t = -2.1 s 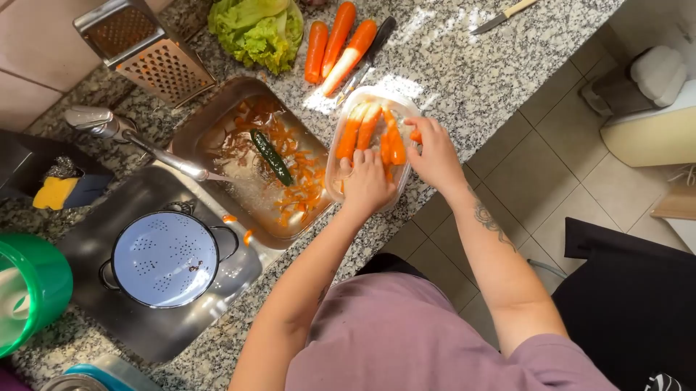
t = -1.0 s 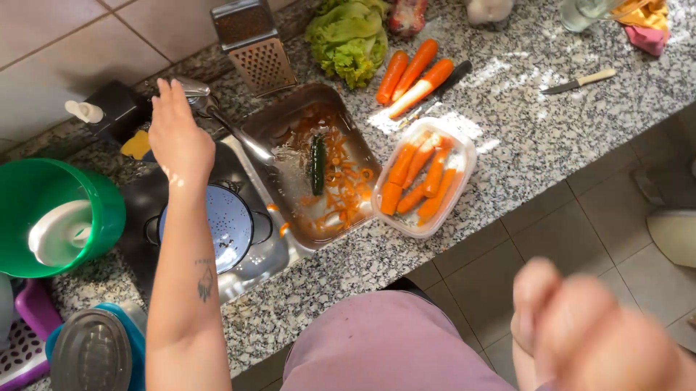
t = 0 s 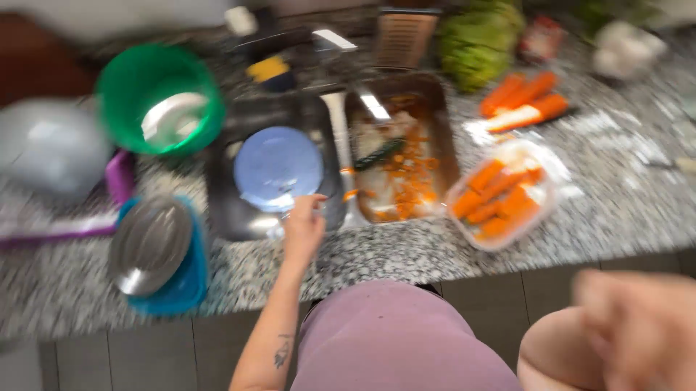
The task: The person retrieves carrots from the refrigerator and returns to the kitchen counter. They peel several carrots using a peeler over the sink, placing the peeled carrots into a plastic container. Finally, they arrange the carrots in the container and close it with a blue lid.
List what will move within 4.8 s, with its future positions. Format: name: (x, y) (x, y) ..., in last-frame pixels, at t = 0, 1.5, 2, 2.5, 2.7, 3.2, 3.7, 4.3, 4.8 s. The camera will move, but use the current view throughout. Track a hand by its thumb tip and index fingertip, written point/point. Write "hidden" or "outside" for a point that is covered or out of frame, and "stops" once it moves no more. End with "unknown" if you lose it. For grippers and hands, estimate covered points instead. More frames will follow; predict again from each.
gray refrigerator door: hidden outside outside outside outside outside outside (166, 387) (166, 387)
right hand: (674, 380)/outside outside outside outside outside outside outside outside outside

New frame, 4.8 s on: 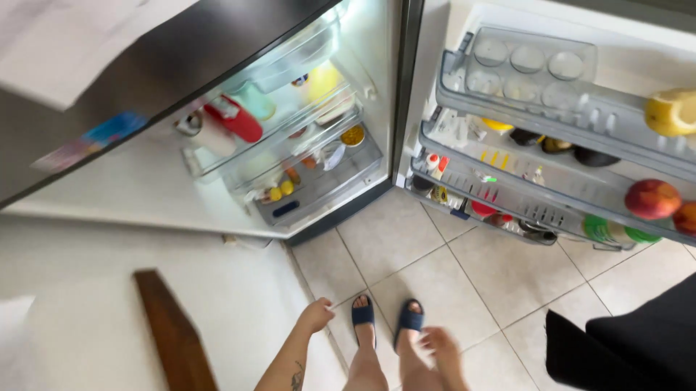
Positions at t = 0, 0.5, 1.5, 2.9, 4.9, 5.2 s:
gray refrigerator door: (565, 130) (565, 130) (565, 130) (565, 130) hidden (435, 166)
long curved carrot: (291, 174) (291, 174) (291, 169) outside outside outside
thick carrot with greenish top: (309, 162) (309, 162) (302, 159) outside outside outside
left hand: (333, 314)/(332, 304) (316, 192)/(301, 187) (308, 160)/(305, 169) outside unknown
right hand: (429, 338)/(424, 335) (358, 241)/(355, 244) (356, 227)/(355, 227) outside outside outside

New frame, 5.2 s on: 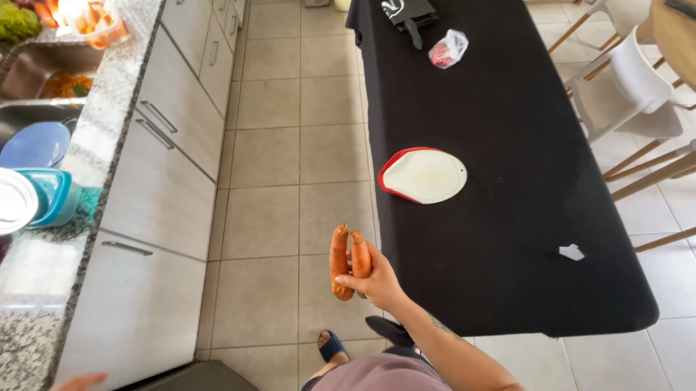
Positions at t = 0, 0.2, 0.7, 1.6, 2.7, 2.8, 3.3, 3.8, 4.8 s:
long curved carrot: (339, 262) (291, 262) (270, 166) (54, 76) outside outside outside stops
thick carrot with greenish top: (360, 256) (310, 257) (289, 168) outside outside outside outside outside (4, 8)
black-handled peeler: hidden hidden hidden (80, 0) (80, 0) (80, 0) (80, 0) outside (47, 8)
left hand: (66, 370)/(51, 352) (127, 341)/(127, 318) (253, 181)/(270, 168) (55, 62)/(66, 80) outside outside outside outside outside/(4, 16)
right hand: (333, 284)/(346, 255) (289, 279)/(299, 255) (269, 180)/(283, 166) (111, 11)/(120, 3) outside outside outside outside outside

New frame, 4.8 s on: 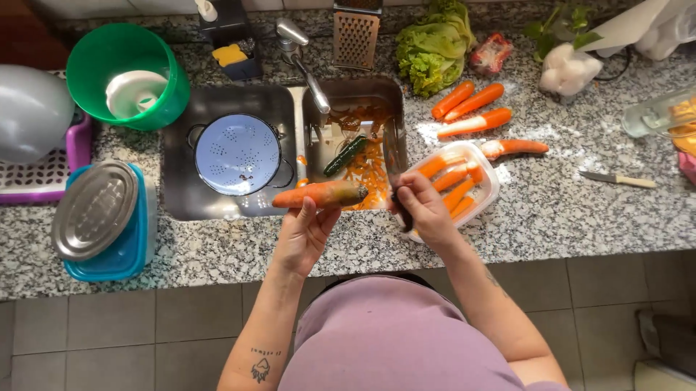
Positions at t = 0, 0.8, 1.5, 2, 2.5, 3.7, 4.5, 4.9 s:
thick carrot with greenish top: (320, 195) (331, 169) (314, 149) (321, 160) (322, 188) (341, 190) (344, 185) (328, 172)
black-handled peeler: (396, 182) (365, 151) (372, 174) (384, 166) (375, 188) (404, 178) (369, 174) (371, 188)
left hand: (308, 197)/(316, 187) (324, 169)/(330, 161) (313, 150)/(308, 149) (300, 163)/(324, 161) (309, 181)/(321, 170) (325, 188)/(349, 178) (352, 204)/(340, 178) (341, 180)/(320, 165)
right hand: (402, 189)/(395, 186) (356, 171)/(365, 168) (380, 129)/(366, 160) (375, 162)/(378, 173) (366, 213)/(378, 199) (395, 185)/(395, 184) (369, 170)/(373, 190) (374, 146)/(364, 185)

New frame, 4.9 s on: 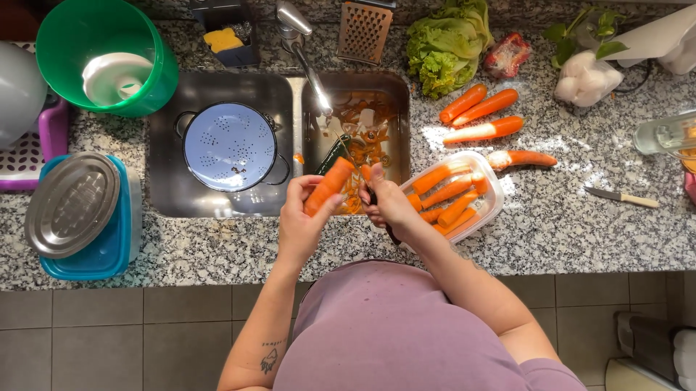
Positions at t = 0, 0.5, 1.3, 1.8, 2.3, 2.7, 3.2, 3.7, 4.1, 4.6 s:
thick carrot with greenish top: (328, 187) (309, 179) (310, 189) (321, 186) (321, 185) (332, 184) (341, 189) (336, 191) (325, 199) (328, 196)
black-handled peeler: (372, 198) (390, 166) (528, 130) (524, 133) (517, 138) (517, 140) (405, 190) (362, 217) (410, 142) (393, 157)
left hand: (342, 198)/(320, 179) (322, 199)/(325, 171) (325, 209)/(329, 189) (328, 210)/(323, 192) (339, 206)/(330, 201) (336, 202)/(333, 190) (361, 218)/(340, 195) (351, 227)/(340, 205) (342, 231)/(326, 209) (343, 229)/(329, 215)
right hand: (379, 161)/(366, 201) (392, 180)/(387, 161) (526, 151)/(536, 130) (526, 158)/(537, 137) (522, 160)/(534, 141) (521, 161)/(533, 143) (420, 206)/(417, 184) (387, 224)/(374, 212) (426, 157)/(422, 146) (408, 169)/(402, 163)

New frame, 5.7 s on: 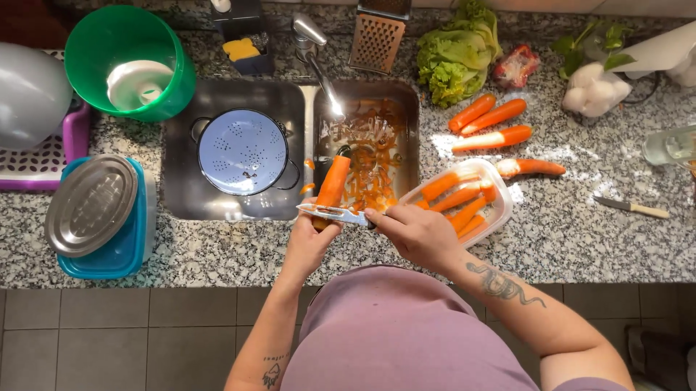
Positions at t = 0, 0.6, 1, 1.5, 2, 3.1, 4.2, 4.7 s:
thick carrot with greenish top: (331, 191) (333, 190) (342, 196) (342, 198) (334, 189) (348, 195) (301, 208) (335, 195)
black-handled peeler: (359, 218) (372, 209) (401, 165) (405, 158) (369, 202) (419, 146) (351, 168) (407, 193)
left hand: (343, 225)/(331, 205) (345, 220)/(333, 203) (341, 220)/(342, 206) (342, 223)/(345, 212) (336, 222)/(341, 212) (368, 228)/(352, 214) (300, 238)/(291, 224) (328, 218)/(318, 198)
right hand: (383, 226)/(374, 217) (391, 215)/(382, 211) (416, 179)/(410, 167) (417, 169)/(415, 163) (389, 209)/(378, 204) (430, 161)/(429, 150) (353, 162)/(342, 173) (415, 195)/(396, 202)

